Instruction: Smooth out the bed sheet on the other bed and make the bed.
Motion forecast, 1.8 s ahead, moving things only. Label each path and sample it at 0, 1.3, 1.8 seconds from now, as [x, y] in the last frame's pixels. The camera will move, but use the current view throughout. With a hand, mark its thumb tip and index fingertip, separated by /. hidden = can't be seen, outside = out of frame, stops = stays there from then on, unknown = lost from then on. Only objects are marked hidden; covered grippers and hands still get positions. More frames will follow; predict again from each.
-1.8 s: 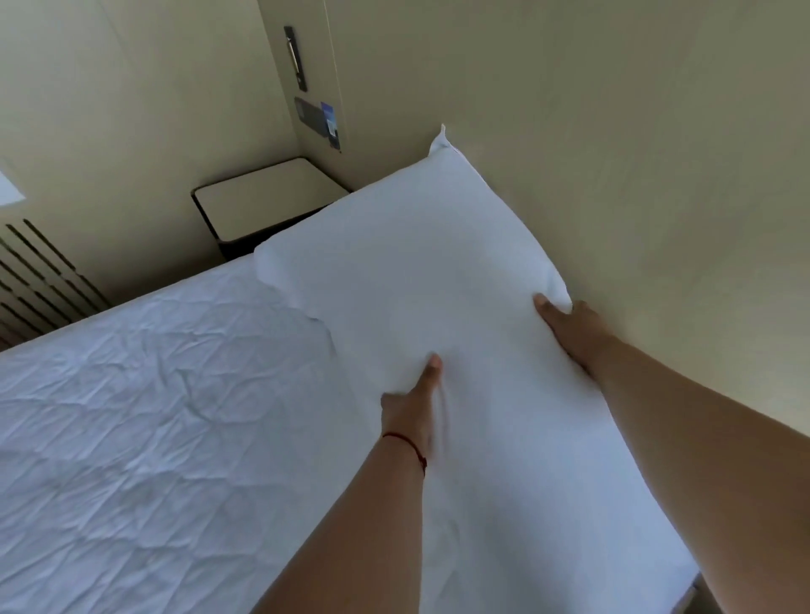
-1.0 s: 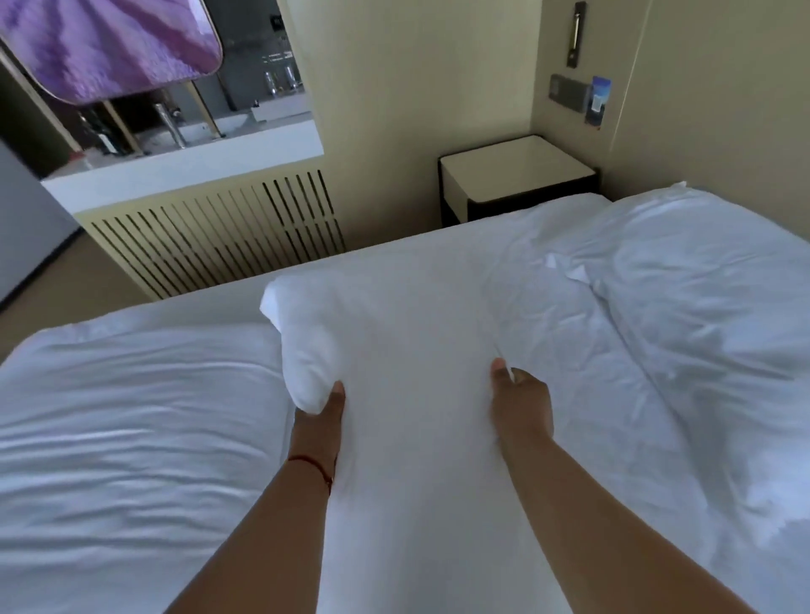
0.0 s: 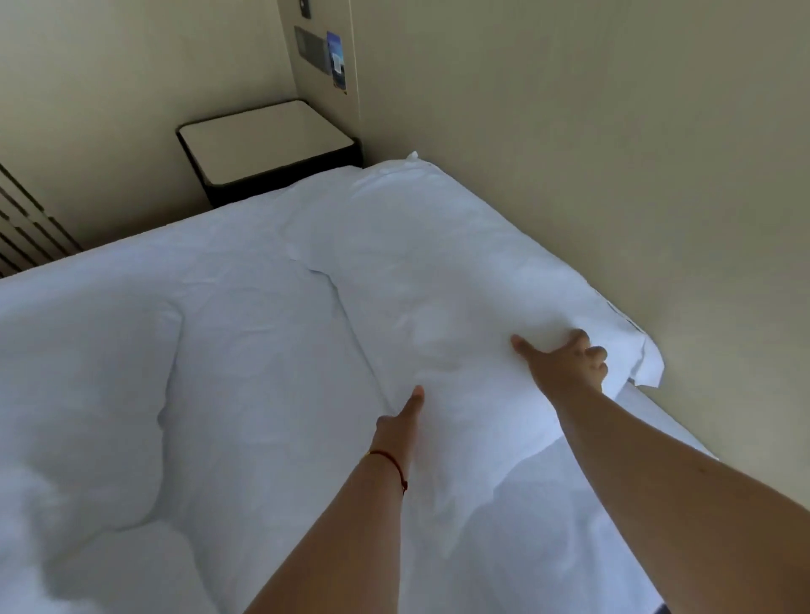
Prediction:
right hand: [515, 335]/[578, 334] outside outside

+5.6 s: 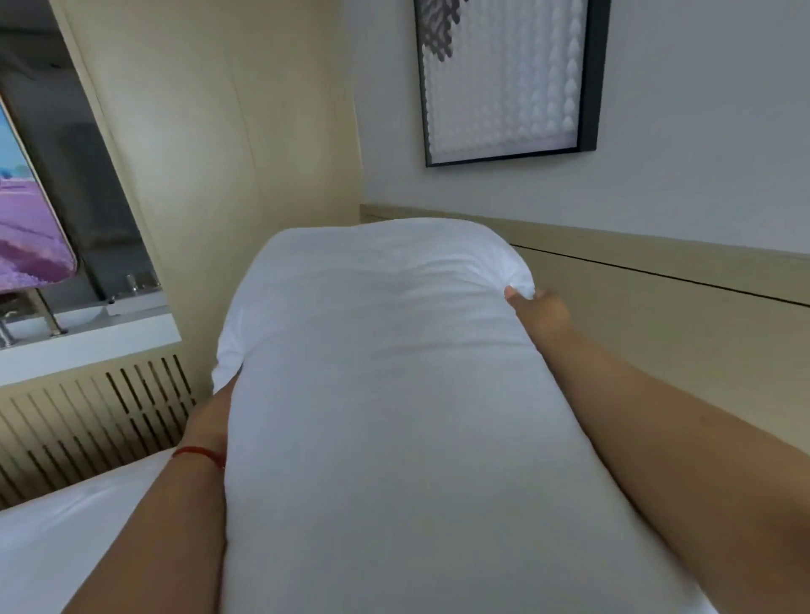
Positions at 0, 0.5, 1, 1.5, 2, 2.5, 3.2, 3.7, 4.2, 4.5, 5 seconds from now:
white pillow: hidden [196, 548] [196, 548] [196, 548] [196, 548] [196, 548] outside [375, 460] [498, 472] [485, 477] [428, 439]
folded white duvet: hidden [474, 457] [496, 493] [487, 495] [491, 498] [462, 483] stops

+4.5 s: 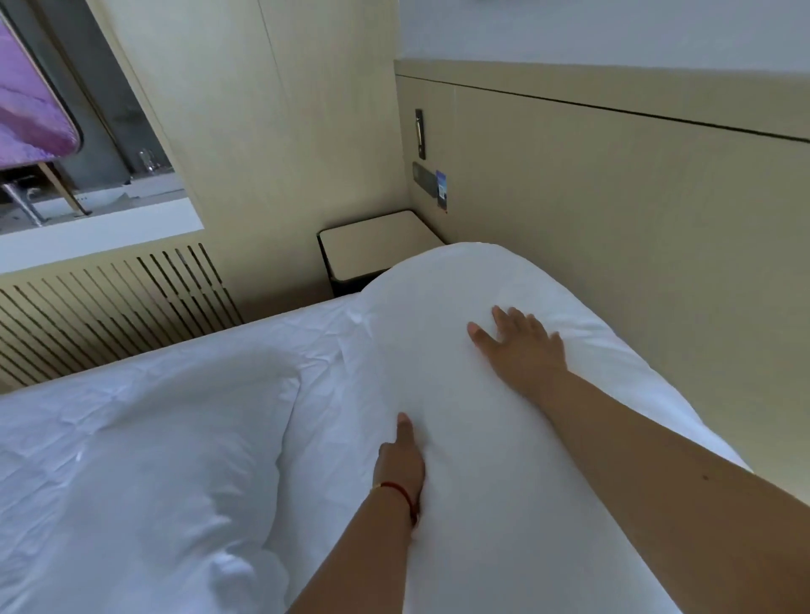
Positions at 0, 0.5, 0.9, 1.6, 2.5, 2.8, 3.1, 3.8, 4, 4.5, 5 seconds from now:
white pillow: [177, 506] [177, 506] outside outside [586, 384] [583, 395] [594, 375] [627, 360] [660, 377] [671, 397] [591, 355]
white pillow: [506, 424] [441, 371] [441, 371] [441, 371] hidden hidden hidden hidden hidden hidden hidden
left hand: [401, 406]/[408, 445] [71, 558]/[30, 593] outside outside [476, 314]/[438, 349] [539, 306]/[485, 268] [538, 334]/[469, 307] [589, 270]/[514, 235] [631, 317]/[570, 271] [663, 316]/[602, 282] outside
right hand: [474, 326]/[496, 305] [208, 506]/[264, 493] [144, 594]/[219, 584] [112, 248]/[216, 248] [576, 223]/[595, 217] [542, 237]/[535, 248] [573, 264]/[571, 266] [622, 245]/[628, 244] [633, 266]/[647, 242] [687, 284]/[697, 285] outside

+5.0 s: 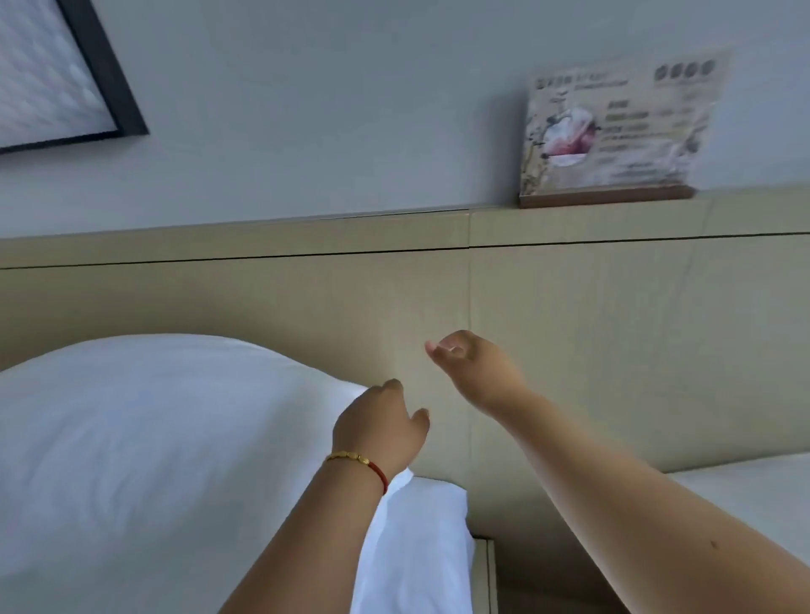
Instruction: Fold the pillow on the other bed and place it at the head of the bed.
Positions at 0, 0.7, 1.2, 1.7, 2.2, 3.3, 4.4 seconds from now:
left hand: [422, 401]/[400, 390] outside unknown
right hand: [427, 339]/[439, 345] outside unknown

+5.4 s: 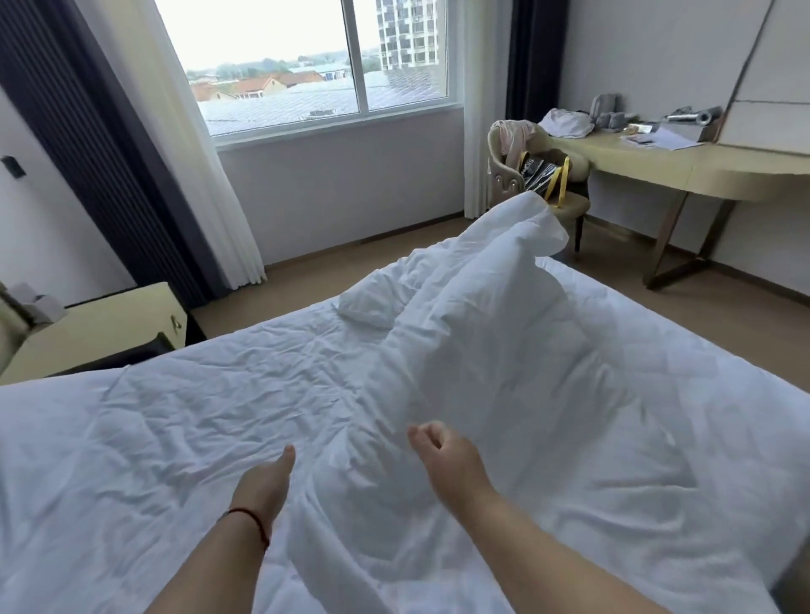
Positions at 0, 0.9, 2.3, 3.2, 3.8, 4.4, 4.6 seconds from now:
crumpled white duvet: [481, 380] [483, 371] [506, 350] [368, 418] [381, 444] [322, 517] [280, 489]
left hand: [290, 439]/[290, 460] [370, 445]/[336, 482] [424, 360]/[451, 375] [121, 613]/outside outside outside outside
right hand: [409, 427]/[417, 453] [434, 376]/[439, 372] [495, 360]/[471, 389] [178, 556]/[216, 551] outside/[168, 574] [142, 562]/[166, 545] [159, 330]/[182, 334]

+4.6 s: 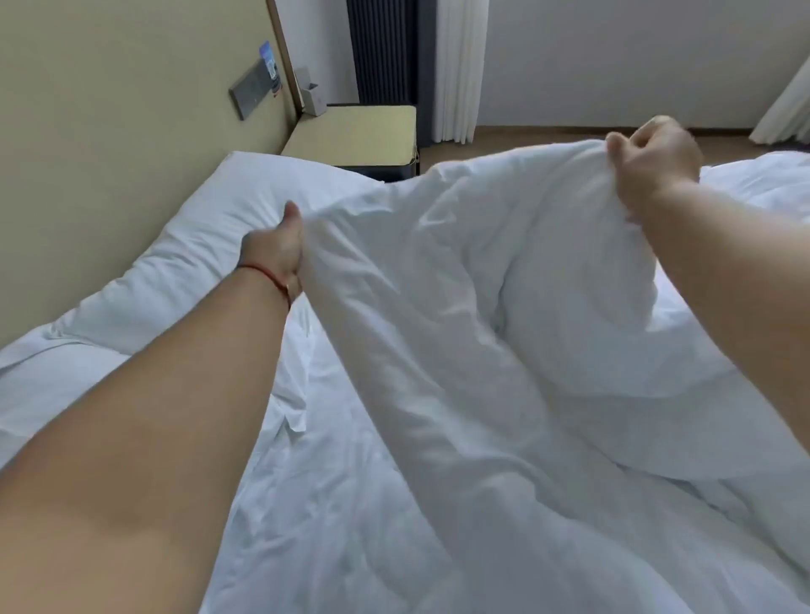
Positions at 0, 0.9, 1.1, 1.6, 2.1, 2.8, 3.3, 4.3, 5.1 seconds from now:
crumpled white duvet: [557, 367] [619, 379] [561, 370] [579, 378] [531, 304] [531, 304] [531, 304] outside outside
left hand: [296, 203]/[307, 235] [382, 359]/[366, 382] [202, 204]/[178, 235] [415, 413]/[379, 412] [700, 395]/[690, 419] outside outside outside outside
right hand: [613, 130]/[620, 148] [512, 413]/[513, 433] [496, 353]/[494, 365] [531, 572]/[549, 551] [752, 460]/[766, 488] outside outside outside outside

